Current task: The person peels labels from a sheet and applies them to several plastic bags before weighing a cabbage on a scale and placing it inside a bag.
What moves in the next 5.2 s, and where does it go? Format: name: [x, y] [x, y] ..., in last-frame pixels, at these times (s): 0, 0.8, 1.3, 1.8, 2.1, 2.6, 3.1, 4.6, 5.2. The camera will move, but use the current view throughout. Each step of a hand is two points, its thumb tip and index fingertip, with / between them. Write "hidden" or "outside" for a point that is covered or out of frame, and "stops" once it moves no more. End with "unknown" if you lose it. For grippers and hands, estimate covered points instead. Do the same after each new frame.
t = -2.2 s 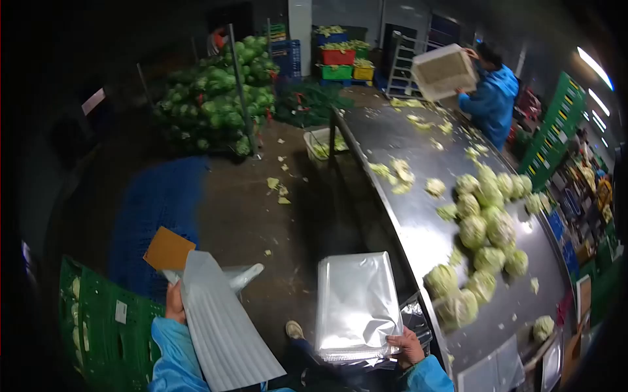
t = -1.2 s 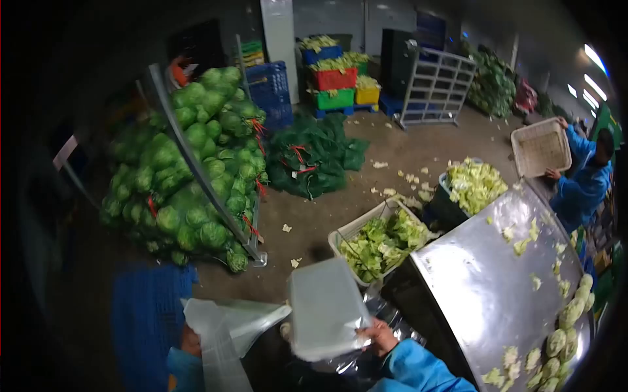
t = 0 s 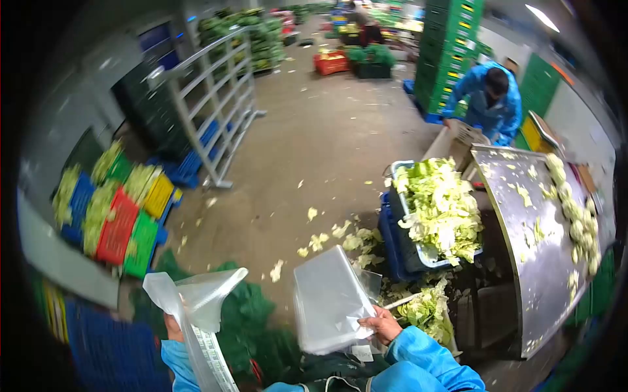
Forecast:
white sheet of green labels: hidden hidden hidden hidden hidden hidden hidden [565, 160] [581, 154]
thick stack of clear plastic bags: [332, 301] [356, 99] [398, 84] [434, 68] [456, 71] [485, 83] [516, 104] [567, 178] [569, 174]
thin stack of clear plastic bags: hidden hidden hidden hidden hidden hidden hidden [570, 178] [579, 167]
right hand: [361, 322]/[356, 311] [362, 104]/[364, 105] [402, 86]/[404, 88] [438, 69]/[439, 72] [457, 71]/[459, 74] [480, 81]/[481, 84] [511, 99]/[512, 101] [567, 174]/[567, 176] [581, 159]/[582, 162]

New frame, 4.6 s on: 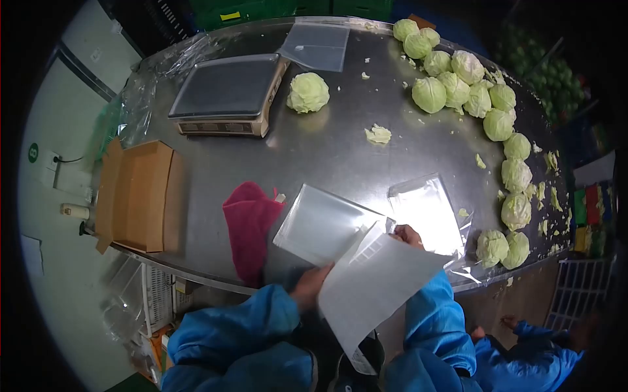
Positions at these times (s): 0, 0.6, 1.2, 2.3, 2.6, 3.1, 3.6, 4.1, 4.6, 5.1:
white sheet of green labels: [375, 289] [315, 274] [244, 260] [233, 247] [224, 253] [230, 186] stops
strip of green labels: hidden hidden hidden [249, 220] [304, 258] [360, 243] [364, 229] [367, 229] [369, 223] [405, 235]
left hand: [331, 265]/[339, 273] [297, 272]/[304, 230] [218, 245]/[219, 236] [241, 223]/[247, 217] [243, 212]/[251, 211] [208, 183]/[211, 162] [310, 229]/[317, 221] [315, 174]/[318, 158] [309, 228]/[313, 223] [312, 220]/[311, 219]
right hand: [394, 236]/[393, 232] [381, 239]/[367, 223] [314, 262]/[334, 212] [255, 228]/[247, 210] [256, 236]/[248, 220] [366, 231]/[365, 236] [363, 220]/[375, 226] [366, 225]/[371, 222] [370, 226]/[375, 222] [399, 226]/[408, 228]

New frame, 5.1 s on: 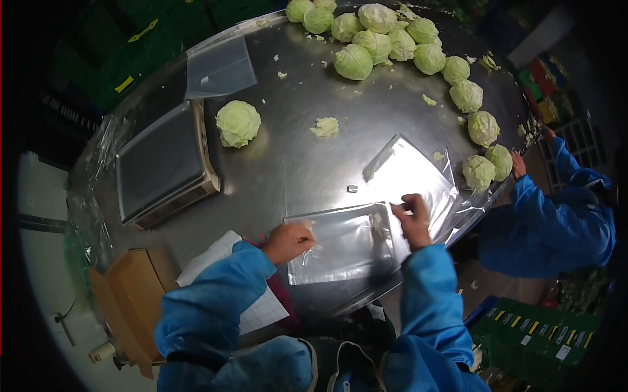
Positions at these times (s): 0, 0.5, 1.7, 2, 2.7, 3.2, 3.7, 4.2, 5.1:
white sheet of green labels: [235, 281] [235, 281] [235, 281] [235, 281] [235, 281] [235, 281] [235, 281] [172, 343] [204, 383]
strip of green labels: [402, 211] hidden [384, 224] [409, 243] hidden hidden hidden hidden hidden
clear plastic bag: hidden hidden [338, 244] [339, 243] [322, 191] hidden hidden hidden hidden
left hand: [312, 244]/[310, 244] [311, 252]/[310, 251] [337, 250]/[350, 223] [316, 254]/[315, 248] [316, 261]/[318, 248] [313, 237]/[311, 236] [191, 252]/[181, 237] [190, 289]/[185, 278] [219, 332]/[213, 325]
right hand: [393, 207]/[401, 202] [355, 221]/[363, 214] [384, 223]/[386, 212] [413, 237]/[410, 234] [359, 219]/[357, 210] [370, 221]/[370, 204] [303, 263]/[301, 268] [233, 252]/[229, 249] [275, 310]/[285, 310]

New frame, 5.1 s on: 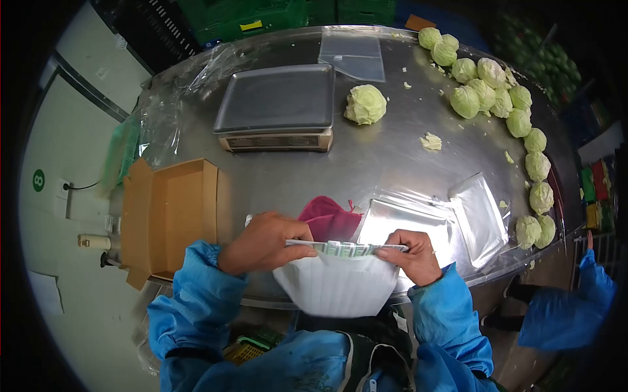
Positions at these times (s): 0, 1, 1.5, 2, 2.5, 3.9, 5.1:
white sheet of green labels: [336, 276] [368, 302] [371, 309] [369, 309] [308, 260] [354, 220] [354, 220]
strip of green labels: [345, 250] [384, 266] [386, 262] [396, 260] [434, 255] [429, 229] [438, 228]
left hand: [312, 255]/[308, 246] [352, 266]/[348, 257] [370, 266]/[366, 259] [387, 257]/[379, 253] [306, 205]/[304, 197] [386, 241]/[390, 234] [399, 215]/[401, 204]
right hand: [379, 251]/[385, 256] [407, 271]/[405, 253] [387, 275]/[392, 253] [396, 263]/[405, 256] [441, 237]/[437, 247] [428, 226]/[434, 226] [427, 225]/[434, 216]

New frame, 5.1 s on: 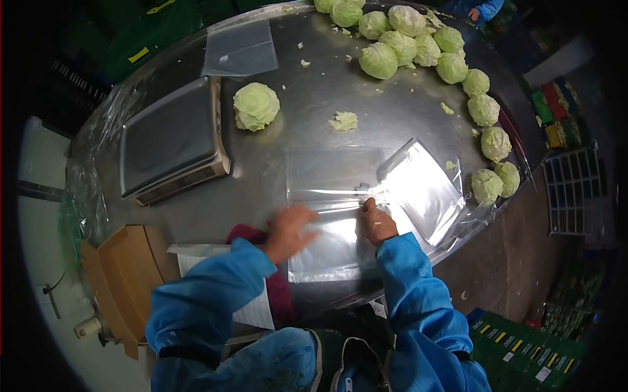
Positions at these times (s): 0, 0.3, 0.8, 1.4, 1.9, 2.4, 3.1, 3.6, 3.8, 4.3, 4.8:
strip of green labels: [375, 219] [378, 218] [382, 218] [399, 252] [378, 211] [390, 233] [408, 269] [374, 230] [362, 210] hidden hidden
clear plastic bag: hidden [338, 246] [342, 243] [341, 185] [337, 179] hidden hidden hidden hidden hidden hidden
clear plastic bag: hidden hidden hidden hidden [338, 245] [341, 200] [340, 181] hidden hidden hidden hidden
clear plastic bag: hidden hidden hidden hidden hidden hidden [344, 240] [338, 177] [338, 176] hidden hidden
clear plastic bag: hidden hidden hidden hidden hidden hidden hidden hidden [343, 244] [346, 200] [333, 174]
left hand: [317, 230]/[315, 218] [317, 258]/[319, 244] [315, 257]/[315, 248] [309, 187]/[309, 186] [318, 256]/[320, 246] [315, 207]/[318, 207] [316, 241]/[315, 240] [277, 156]/[275, 152] [327, 251]/[331, 238] [323, 202]/[322, 202] [216, 211]/[210, 200]
right hand: [360, 221]/[366, 209] [375, 215]/[378, 210] [380, 213]/[387, 211] [395, 253]/[398, 246] [378, 214]/[384, 201] [393, 239]/[394, 226] [413, 273]/[417, 258] [377, 232]/[379, 222] [366, 222]/[364, 212] [430, 228]/[431, 227] [378, 254]/[375, 263]

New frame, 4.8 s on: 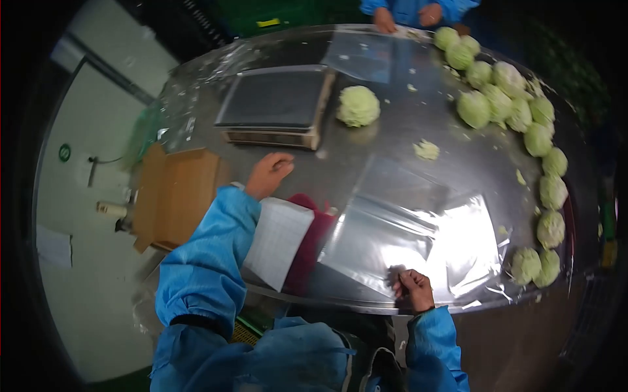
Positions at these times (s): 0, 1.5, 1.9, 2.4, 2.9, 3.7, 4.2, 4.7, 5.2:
white sheet of green labels: [273, 240] [250, 243] [260, 239] [278, 246] stops
strip of green labels: hidden [295, 230] [295, 245] [410, 242] [424, 260] hidden hidden hidden hidden
clear plastic bag: hidden hidden hidden [374, 251] [397, 204] [402, 194] hidden hidden hidden
clear plastic bag: hidden hidden hidden hidden hidden [379, 252] [399, 217] [393, 227] [397, 187]
left hand: [291, 169]/[290, 159] [273, 220]/[277, 216] [283, 219]/[288, 214] [351, 259]/[363, 250] [369, 174]/[370, 173] [352, 247]/[356, 243] [387, 196]/[386, 198] [374, 224]/[373, 224] [328, 159]/[331, 153]
right hand: [403, 272]/[396, 279] [302, 231]/[305, 222] [306, 248]/[305, 241] [410, 244]/[411, 244] [430, 260]/[433, 254] [440, 282]/[442, 279] [421, 276]/[417, 273] [376, 240]/[374, 245] [350, 284]/[343, 291]

